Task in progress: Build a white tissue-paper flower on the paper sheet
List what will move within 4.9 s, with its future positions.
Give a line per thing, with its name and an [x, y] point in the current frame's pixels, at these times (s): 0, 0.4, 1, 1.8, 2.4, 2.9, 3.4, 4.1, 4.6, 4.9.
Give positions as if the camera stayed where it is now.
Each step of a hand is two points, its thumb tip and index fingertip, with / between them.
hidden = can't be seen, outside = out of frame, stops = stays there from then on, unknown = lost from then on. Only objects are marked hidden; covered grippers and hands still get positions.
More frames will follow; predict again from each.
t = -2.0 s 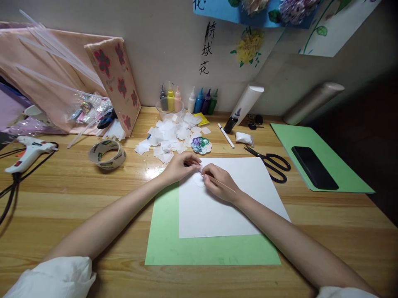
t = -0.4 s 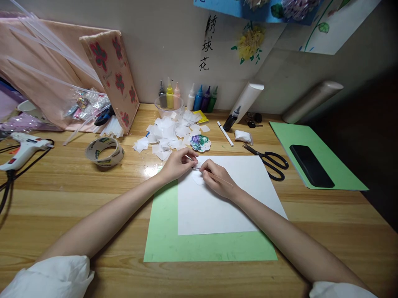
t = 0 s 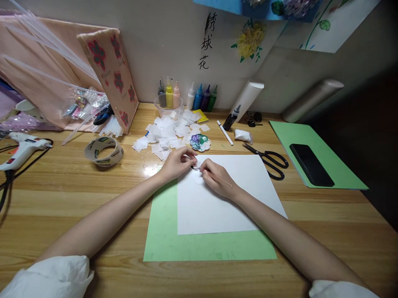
pink tweezers: [215, 176] [216, 175] [222, 171] [228, 165] [219, 171] [219, 171] [222, 177] [214, 171] stops
white tissue-paper square: hidden hidden hidden hidden [194, 166] [200, 173] [198, 170] stops
left hand: [197, 161]/[197, 157] [198, 160]/[197, 156] [188, 150]/[188, 149] [184, 147]/[184, 148] [195, 163]/[192, 165] [199, 170]/[198, 173] [192, 166]/[193, 166] stops
right hand: [205, 173]/[202, 174] [206, 171]/[204, 171] [211, 165]/[211, 163] [217, 158]/[213, 163] [208, 166]/[205, 171] [208, 166]/[206, 171] [210, 171]/[206, 177] [205, 168]/[204, 175] stops

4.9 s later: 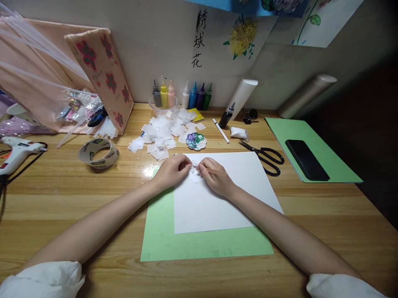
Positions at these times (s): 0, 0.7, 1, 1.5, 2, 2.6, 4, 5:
pink tweezers: [210, 170] [210, 169] [212, 168] [212, 169] [213, 170] [217, 170] [213, 165] [220, 167]
left hand: [190, 165]/[191, 167] [190, 166]/[191, 167] [190, 166]/[191, 167] [190, 165]/[191, 167] [190, 165]/[191, 166] [192, 165]/[191, 166] [192, 166]/[192, 166] [160, 149]/[159, 141]
right hand: [201, 165]/[200, 173] [201, 165]/[201, 173] [202, 164]/[200, 170] [201, 164]/[200, 172] [204, 165]/[202, 173] [206, 165]/[204, 174] [203, 160]/[201, 169] [210, 162]/[206, 171]

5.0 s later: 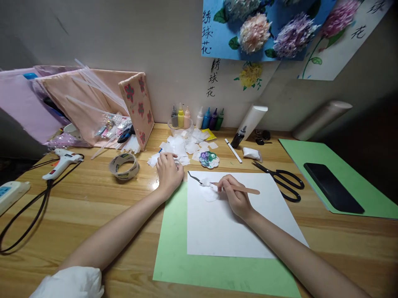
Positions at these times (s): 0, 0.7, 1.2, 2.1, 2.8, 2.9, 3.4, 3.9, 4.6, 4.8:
pink tweezers: [234, 187] [236, 188] [227, 192] [225, 189] [242, 198] [240, 201] [226, 195] [228, 189] [226, 192] [226, 192]
white tissue-paper square: hidden [176, 158] [204, 181] [209, 186] [212, 190] [211, 192] [204, 190] [212, 188] stops
left hand: [176, 165]/[176, 157] [180, 155]/[179, 156] [199, 175]/[203, 175] [207, 185]/[207, 185] [210, 187]/[211, 189] [210, 185]/[210, 186] [207, 183]/[205, 188] [210, 186]/[211, 188] [209, 181]/[210, 183] [208, 181]/[209, 183]
right hand: [224, 181]/[220, 189] [225, 182]/[220, 191] [216, 186]/[214, 196] [215, 184]/[213, 190] [231, 188]/[224, 195] [228, 192]/[222, 200] [215, 189]/[213, 195] [217, 183]/[214, 188] [217, 188]/[214, 194] [216, 186]/[213, 193]

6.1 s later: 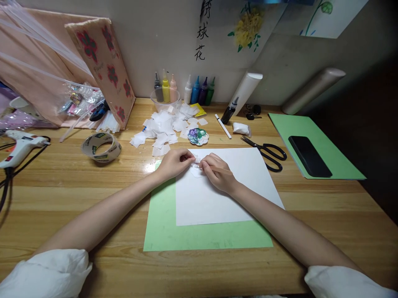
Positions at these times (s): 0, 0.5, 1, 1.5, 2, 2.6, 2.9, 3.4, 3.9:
left hand: [195, 159]/[194, 161] [195, 159]/[194, 161] [195, 159]/[194, 162] [195, 159]/[194, 161] [194, 159]/[194, 162] [195, 159]/[194, 162] [195, 159]/[194, 162] [194, 152]/[194, 159] [193, 150]/[195, 160]

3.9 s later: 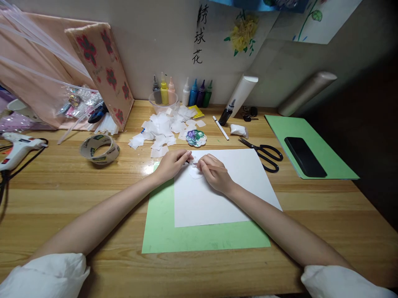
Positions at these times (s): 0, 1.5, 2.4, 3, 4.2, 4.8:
pink tweezers: [210, 166] [223, 160] [212, 166] stops
white tissue-paper square: hidden hidden [187, 173] [194, 166] stops
left hand: [191, 152]/[193, 161] [161, 142]/[159, 145] [186, 174]/[185, 174] [193, 163]/[188, 163] [189, 157]/[185, 163] [188, 168]/[186, 166]
right hand: [202, 162]/[200, 171] [213, 154]/[209, 164] [202, 161]/[200, 169] [205, 160]/[201, 169] stops

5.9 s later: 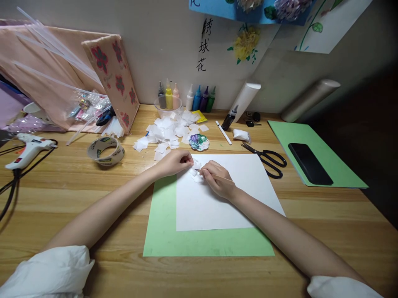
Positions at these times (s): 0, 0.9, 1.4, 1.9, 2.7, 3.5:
pink tweezers: [215, 175] [210, 171] [213, 170] [214, 171] [226, 167] [225, 167]
left hand: [193, 163]/[191, 165] [195, 163]/[193, 165] [195, 164]/[194, 165] [195, 164]/[194, 166] [181, 141]/[181, 148] [168, 139]/[170, 140]
right hand: [205, 171]/[202, 179] [203, 167]/[202, 176] [204, 165]/[203, 174] [205, 165]/[202, 174] [217, 160]/[211, 169] [217, 160]/[211, 171]

